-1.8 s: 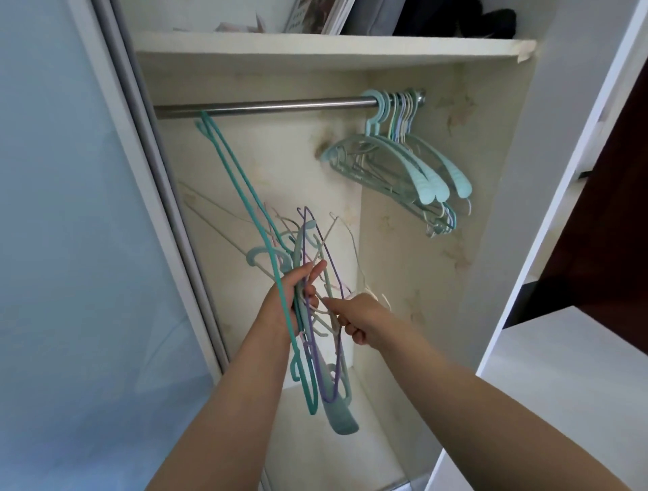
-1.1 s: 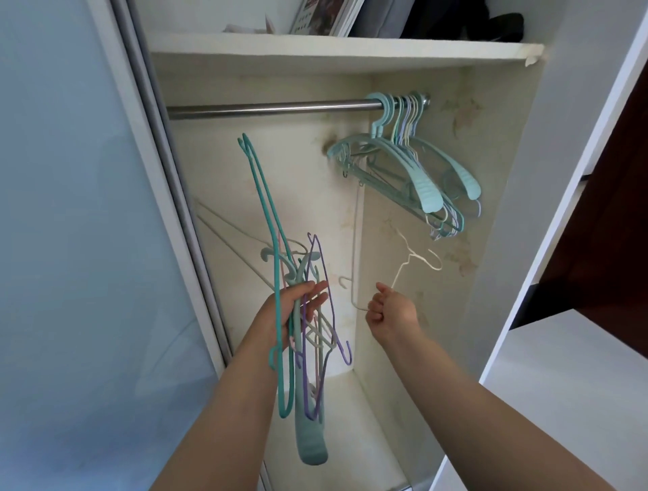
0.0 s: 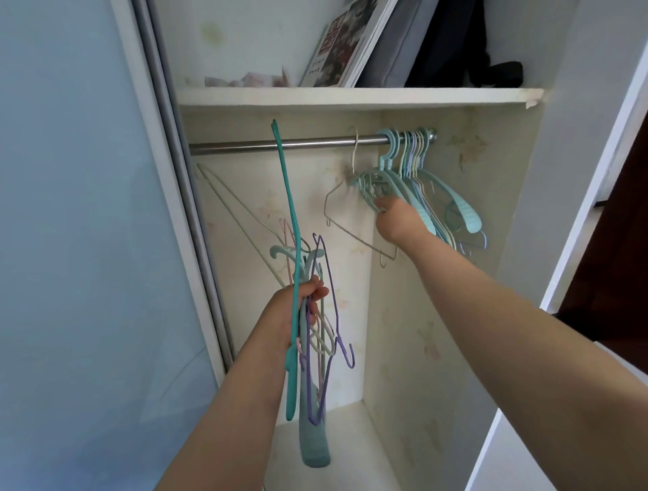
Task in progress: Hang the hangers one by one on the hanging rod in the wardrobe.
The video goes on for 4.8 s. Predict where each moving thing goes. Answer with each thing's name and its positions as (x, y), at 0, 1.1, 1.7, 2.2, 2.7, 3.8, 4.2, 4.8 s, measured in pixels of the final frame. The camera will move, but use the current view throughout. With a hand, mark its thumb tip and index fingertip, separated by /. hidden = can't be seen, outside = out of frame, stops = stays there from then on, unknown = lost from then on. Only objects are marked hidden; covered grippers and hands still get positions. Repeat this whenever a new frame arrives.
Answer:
white wire hanger: (359, 215) (391, 221) stops
purple wire hanger: (324, 326) (338, 323) (378, 304) (362, 326) (355, 202) (387, 222) stops
teal wire hanger: (293, 268) (292, 277) (314, 269) (314, 270) (304, 260) (356, 274) (364, 283) (355, 272)
wide mint plastic hanger: (310, 364) (333, 348) (316, 359) (310, 359) (311, 354) (340, 343) (346, 352) (341, 342)
pink wire hanger: (302, 299) (322, 312) (301, 287) (293, 289) (296, 290) (292, 287) (308, 302) (304, 277)
pale green wire hanger: (265, 248) (276, 275) (273, 248) (268, 245) (267, 246) (307, 264) (316, 287) (309, 273)
left hand: (320, 279)/(323, 288) (327, 285)/(328, 285) (323, 290)/(323, 297) (312, 274)/(315, 293) (310, 270)/(312, 280) (334, 282)/(335, 276) (332, 282)/(347, 286) (324, 276)/(342, 274)
right hand: (388, 217)/(376, 198) (332, 358)/(338, 368) (388, 330)/(403, 347) (394, 332)/(384, 320) (398, 220)/(388, 199) (374, 304)/(367, 296) (355, 300)/(384, 299) (340, 344)/(391, 292)

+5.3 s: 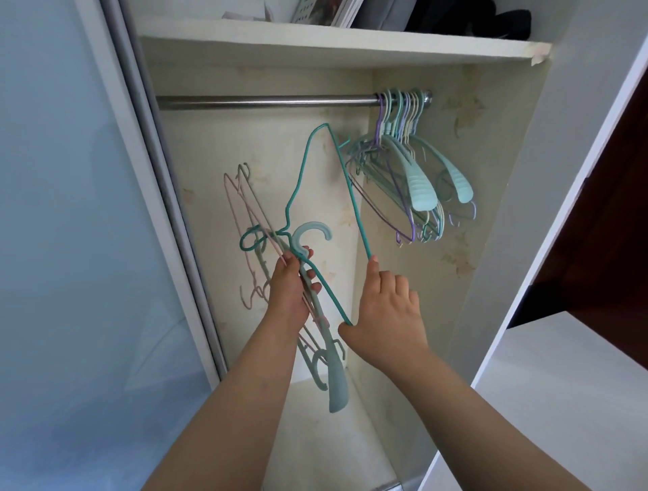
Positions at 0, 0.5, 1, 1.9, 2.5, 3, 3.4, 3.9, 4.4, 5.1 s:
teal wire hanger: (326, 228) (336, 221) (345, 217) (376, 186) stops
wide mint plastic hanger: (317, 314) (297, 328) (283, 332) (311, 303) (326, 301) (309, 288) (327, 287) (352, 287) (346, 305) (375, 307)
pink wire hanger: (271, 263) (258, 275) (245, 283) (283, 253) (278, 276) (267, 292) (275, 303) (270, 294) (291, 277) (286, 286)
pale green wire hanger: (281, 253) (266, 265) (251, 273) (290, 258) (288, 269) (260, 275) (269, 290) (262, 279) (293, 279) (293, 288)
left hand: (300, 253)/(310, 249) (286, 280)/(297, 265) (268, 274)/(274, 267) (301, 245)/(309, 242) (312, 254)/(314, 251) (295, 257)/(290, 254) (287, 267)/(295, 268) (274, 244)/(283, 258) (306, 249)/(310, 260) (290, 267)/(296, 268)
right hand: (341, 312)/(376, 248) (350, 289)/(384, 238) (368, 233)/(356, 256) (355, 243)/(350, 281) (328, 334)/(326, 337) (360, 314)/(377, 303) (376, 314)/(378, 294) (405, 306)/(397, 288) (384, 303)/(393, 303) (427, 285)/(434, 294)

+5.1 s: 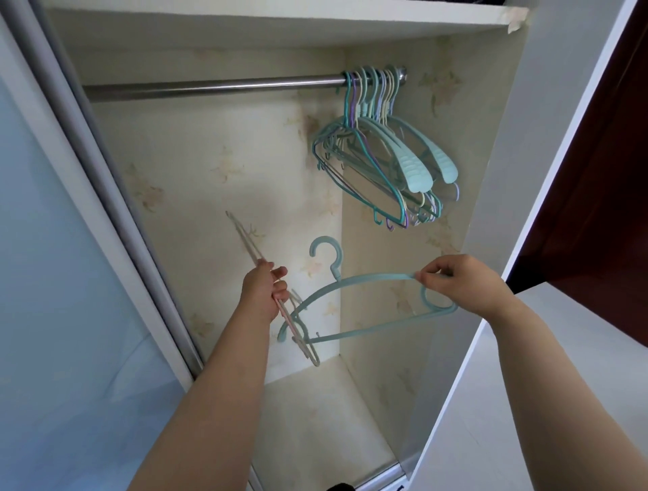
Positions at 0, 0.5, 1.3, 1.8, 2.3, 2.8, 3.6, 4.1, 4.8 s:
wide mint plastic hanger: (359, 304) (341, 214) (351, 154) (357, 151) stops
pink wire hanger: (268, 283) (251, 278) (255, 252) (266, 261) (301, 316) (309, 270) (327, 165) (351, 174) (355, 176)
pale green wire hanger: (275, 285) (260, 278) (272, 261) (277, 269) (294, 310) (280, 291) (266, 246) (285, 185) (348, 169)
left hand: (271, 264)/(277, 265) (255, 261)/(259, 248) (257, 234)/(268, 237) (263, 249)/(271, 244) (307, 294)/(320, 315) (281, 284)/(301, 298) (260, 248)/(273, 235) (289, 198)/(279, 157) (352, 165)/(356, 140)
right hand: (413, 273)/(421, 281) (383, 225)/(369, 199) (363, 173)/(368, 150) (302, 307)/(284, 355) (317, 314)/(312, 336) (342, 281)/(329, 296) (375, 183)/(364, 175) (390, 193)/(382, 180) (409, 210)/(405, 202)

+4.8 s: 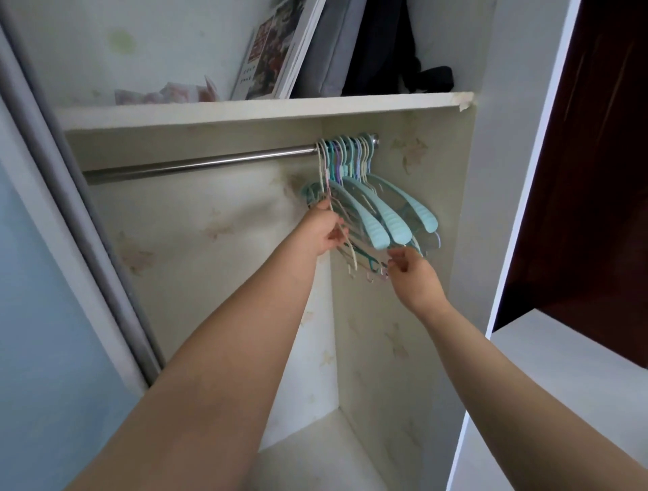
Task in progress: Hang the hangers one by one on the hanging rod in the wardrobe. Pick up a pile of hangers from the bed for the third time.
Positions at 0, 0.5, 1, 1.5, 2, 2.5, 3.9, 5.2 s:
left hand: (337, 223)/(339, 200) (445, 304)/(457, 304) outside unknown
right hand: (394, 262)/(389, 253) (490, 332)/(479, 334) outside unknown

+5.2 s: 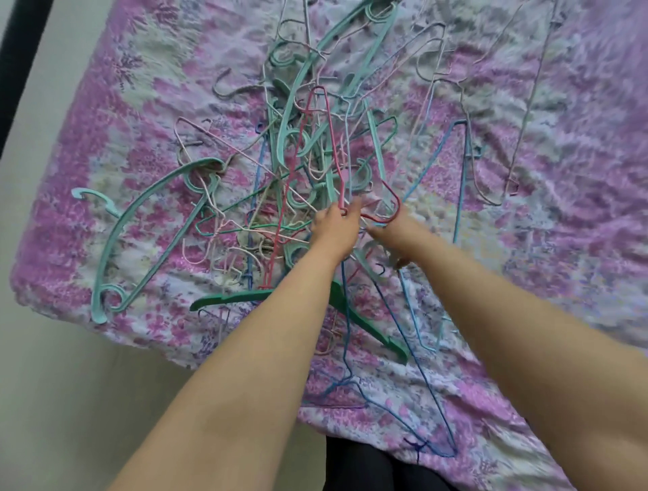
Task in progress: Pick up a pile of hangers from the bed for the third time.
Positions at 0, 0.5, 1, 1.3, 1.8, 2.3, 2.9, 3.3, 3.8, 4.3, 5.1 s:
tangled pile of hangers: (324, 142) (334, 157) (338, 138) (348, 134) (320, 116) (225, 312) (350, 313) (370, 349) (358, 325) (266, 380) outside
dark green plastic hanger: (329, 296) (329, 296) (329, 296) (327, 363) (390, 403) (440, 343) stops
left hand: (356, 196)/(332, 203) (354, 194)/(332, 202) (368, 190)/(332, 191) (331, 191)/(352, 203) (321, 215)/(348, 216) unknown
right hand: (362, 229)/(374, 223) (394, 184)/(385, 213) (377, 196)/(370, 203) (404, 169)/(366, 188) (557, 217)/(516, 221) unknown

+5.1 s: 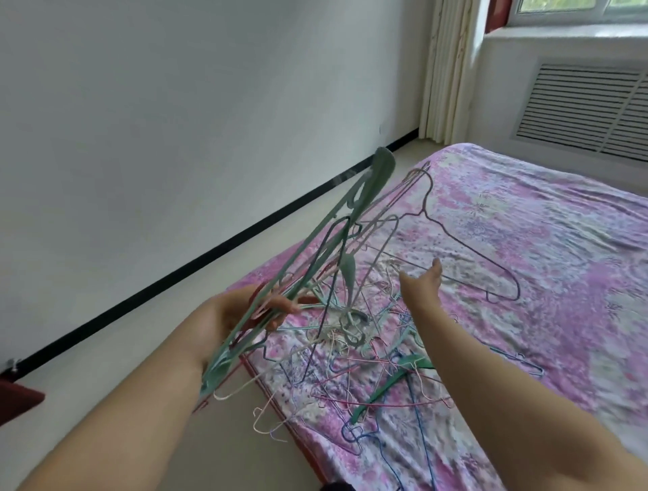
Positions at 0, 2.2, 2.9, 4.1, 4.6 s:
tangled pile of hangers: (319, 268) (250, 285) (134, 405) outside outside
left hand: (300, 314)/(309, 302) (216, 360)/(202, 361) outside outside unknown
right hand: (405, 269)/(433, 260) (318, 269)/(312, 269) (218, 326)/(215, 328) outside outside

